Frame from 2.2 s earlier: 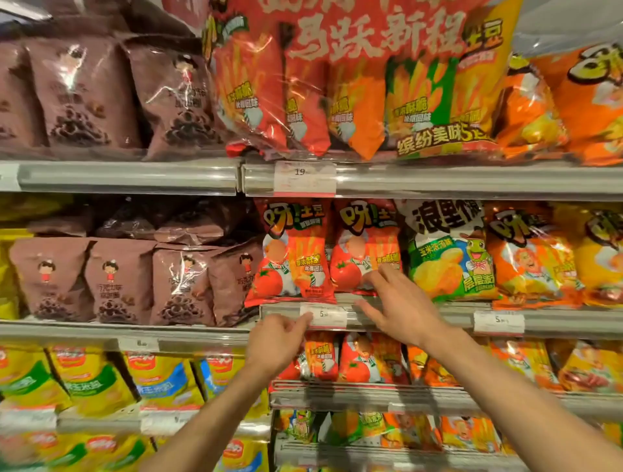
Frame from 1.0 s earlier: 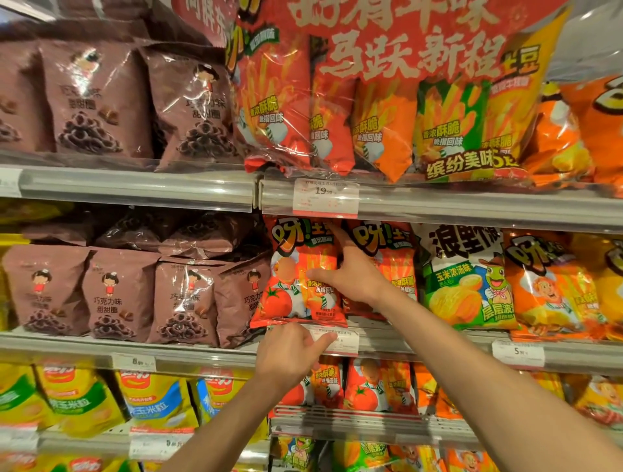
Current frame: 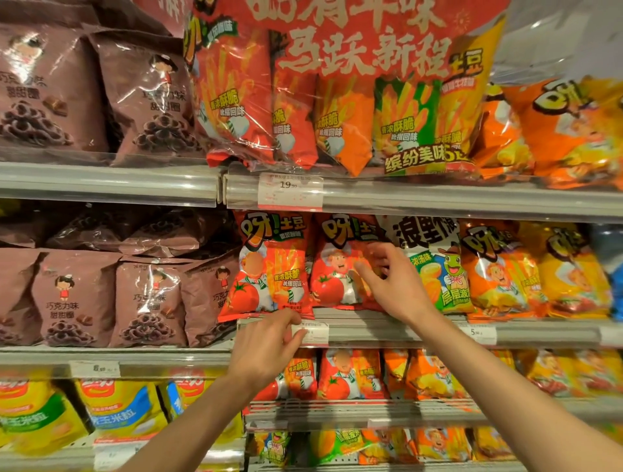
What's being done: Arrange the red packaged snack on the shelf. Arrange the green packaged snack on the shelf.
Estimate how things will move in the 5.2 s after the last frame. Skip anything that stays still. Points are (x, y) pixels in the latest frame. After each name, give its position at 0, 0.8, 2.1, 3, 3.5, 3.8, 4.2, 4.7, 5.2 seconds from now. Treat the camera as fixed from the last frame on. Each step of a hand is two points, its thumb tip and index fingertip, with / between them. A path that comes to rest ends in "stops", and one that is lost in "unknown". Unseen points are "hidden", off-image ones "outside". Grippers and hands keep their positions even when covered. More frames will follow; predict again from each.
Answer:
green and white frog snack bag: (433, 263) (433, 263) (433, 263) (433, 263) (433, 263) (433, 263) (431, 265) (420, 263) (425, 263)
left hand: (306, 326)/(300, 322) (308, 325)/(302, 320) (329, 427)/(318, 393) (485, 364)/(461, 343) (465, 346)/(461, 329) (466, 345)/(461, 323) (469, 343)/(466, 319) (467, 342)/(465, 319) (475, 343)/(467, 323)
right hand: (355, 263)/(367, 248) (347, 265)/(368, 236) (427, 454)/(440, 424) (595, 381)/(590, 357) (510, 341)/(499, 326) (515, 316)/(508, 306) (449, 269)/(451, 228) (437, 270)/(442, 230) (485, 257)/(486, 231)

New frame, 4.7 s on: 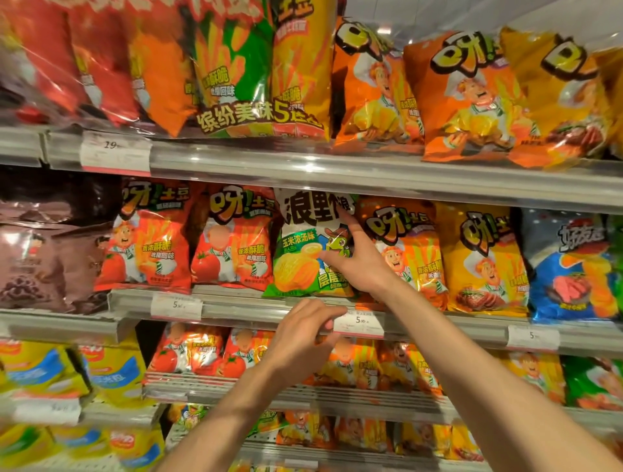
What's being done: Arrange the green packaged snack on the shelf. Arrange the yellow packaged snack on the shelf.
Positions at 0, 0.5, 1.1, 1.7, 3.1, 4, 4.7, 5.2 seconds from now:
left hand: (342, 330)/(347, 305) (349, 331)/(350, 310) (356, 325)/(358, 308) (362, 327)/(360, 310) (380, 430)/(368, 394) (552, 361)/(529, 333) (519, 345)/(519, 324) (522, 349)/(520, 324)
right hand: (321, 252)/(339, 209) (368, 239)/(379, 211) (413, 257)/(434, 230) (407, 261)/(428, 235) (465, 457)/(478, 427) outside (556, 350)/(565, 325) (563, 302)/(557, 278)

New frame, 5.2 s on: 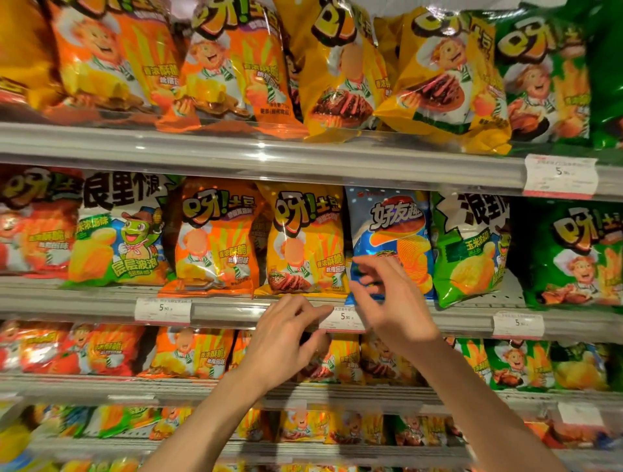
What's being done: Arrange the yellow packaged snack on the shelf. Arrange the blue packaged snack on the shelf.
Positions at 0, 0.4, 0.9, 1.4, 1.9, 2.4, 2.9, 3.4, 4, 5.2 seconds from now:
blue chip bag: (391, 241) (391, 241) (391, 241) (391, 241) (389, 246) (382, 245) stops
left hand: (324, 331)/(330, 306) (321, 335)/(330, 305) (322, 332)/(331, 302) (324, 334)/(329, 305) (332, 331)/(336, 309) (330, 333)/(336, 307) (330, 335)/(338, 306) (330, 336)/(337, 306) (315, 335)/(327, 315) (536, 382)/(509, 351)
right hand: (352, 282)/(353, 257) (317, 239)/(339, 208) (308, 235)/(335, 197) (322, 234)/(337, 199) (379, 256)/(420, 225) (360, 247)/(415, 223) (394, 242)/(427, 232) (393, 252)/(423, 240) (382, 327)/(411, 293) (615, 393)/(609, 367)

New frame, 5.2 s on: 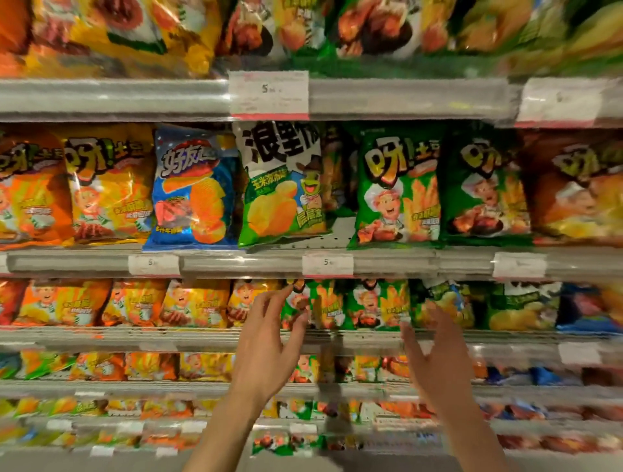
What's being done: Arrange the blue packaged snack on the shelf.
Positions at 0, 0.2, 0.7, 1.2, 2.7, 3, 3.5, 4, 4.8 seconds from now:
green potato snack bag: (399, 185) (399, 185) (399, 185) (399, 185) (399, 185) (395, 190) (388, 189) stops
left hand: (305, 314)/(296, 287) (313, 291)/(307, 266) (304, 275)/(306, 257) (309, 271)/(309, 255) (317, 270)/(312, 258) (320, 269)/(315, 257) (322, 267)/(316, 258) (321, 268)/(315, 257) (317, 274)/(312, 258)
right hand: (403, 324)/(426, 302) (403, 297)/(419, 275) (347, 271)/(351, 254) (323, 210)/(331, 188) (391, 187)/(415, 160) (396, 194)/(448, 156) (386, 197)/(418, 175) (388, 195)/(413, 174) (383, 228)/(421, 201)

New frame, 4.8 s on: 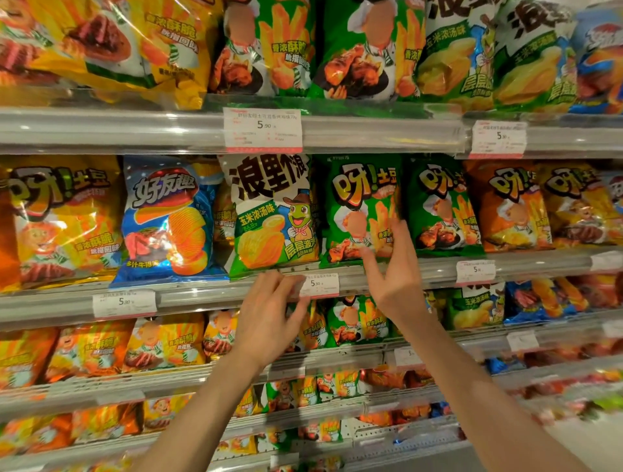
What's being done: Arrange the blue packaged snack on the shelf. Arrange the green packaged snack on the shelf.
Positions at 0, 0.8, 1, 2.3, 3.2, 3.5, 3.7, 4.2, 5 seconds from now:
left hand: (306, 298)/(298, 282) (352, 365)/(332, 340) (419, 357)/(394, 335) (466, 281)/(462, 263) (468, 282)/(465, 262) (468, 282)/(466, 262) (468, 282)/(465, 262) (467, 282)/(463, 262) (476, 280)/(471, 263)
right hand: (365, 248)/(395, 221) (437, 367)/(441, 341) (497, 349)/(487, 333) (492, 279)/(490, 262) (455, 215)/(470, 169) (456, 207)/(461, 173) (454, 206)/(460, 170) (478, 211)/(481, 178) (522, 233)/(538, 187)

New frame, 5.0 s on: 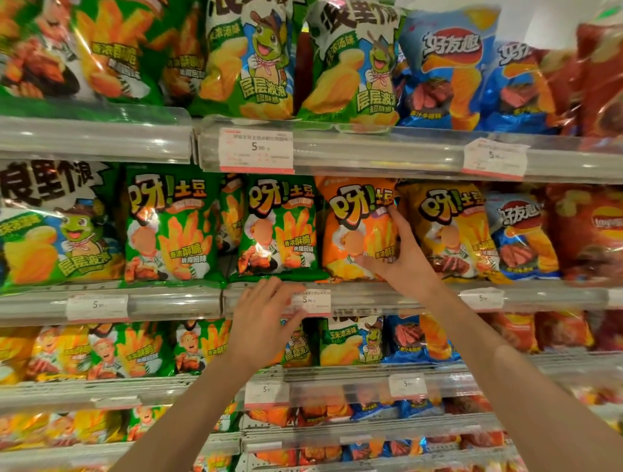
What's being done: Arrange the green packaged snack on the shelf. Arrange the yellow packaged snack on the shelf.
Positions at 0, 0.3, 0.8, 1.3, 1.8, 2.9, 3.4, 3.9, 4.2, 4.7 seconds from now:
yellow potato snack bag: (454, 232) (454, 232) (454, 232) (454, 232) (454, 232) (454, 232) (454, 232) (451, 231) (443, 228) (440, 228)
left hand: (304, 312)/(299, 291) (304, 313)/(299, 291) (303, 340)/(300, 310) (310, 379)/(298, 342) (458, 355)/(424, 323) (471, 307)/(464, 290) stops
right hand: (358, 261)/(388, 209) (356, 258)/(385, 209) (351, 336)/(382, 285) (401, 405)/(413, 367) (543, 364)/(541, 331) (507, 309)/(502, 287) (519, 297)/(514, 286) (472, 250)/(478, 206) (464, 251)/(476, 201) (462, 250)/(472, 210)

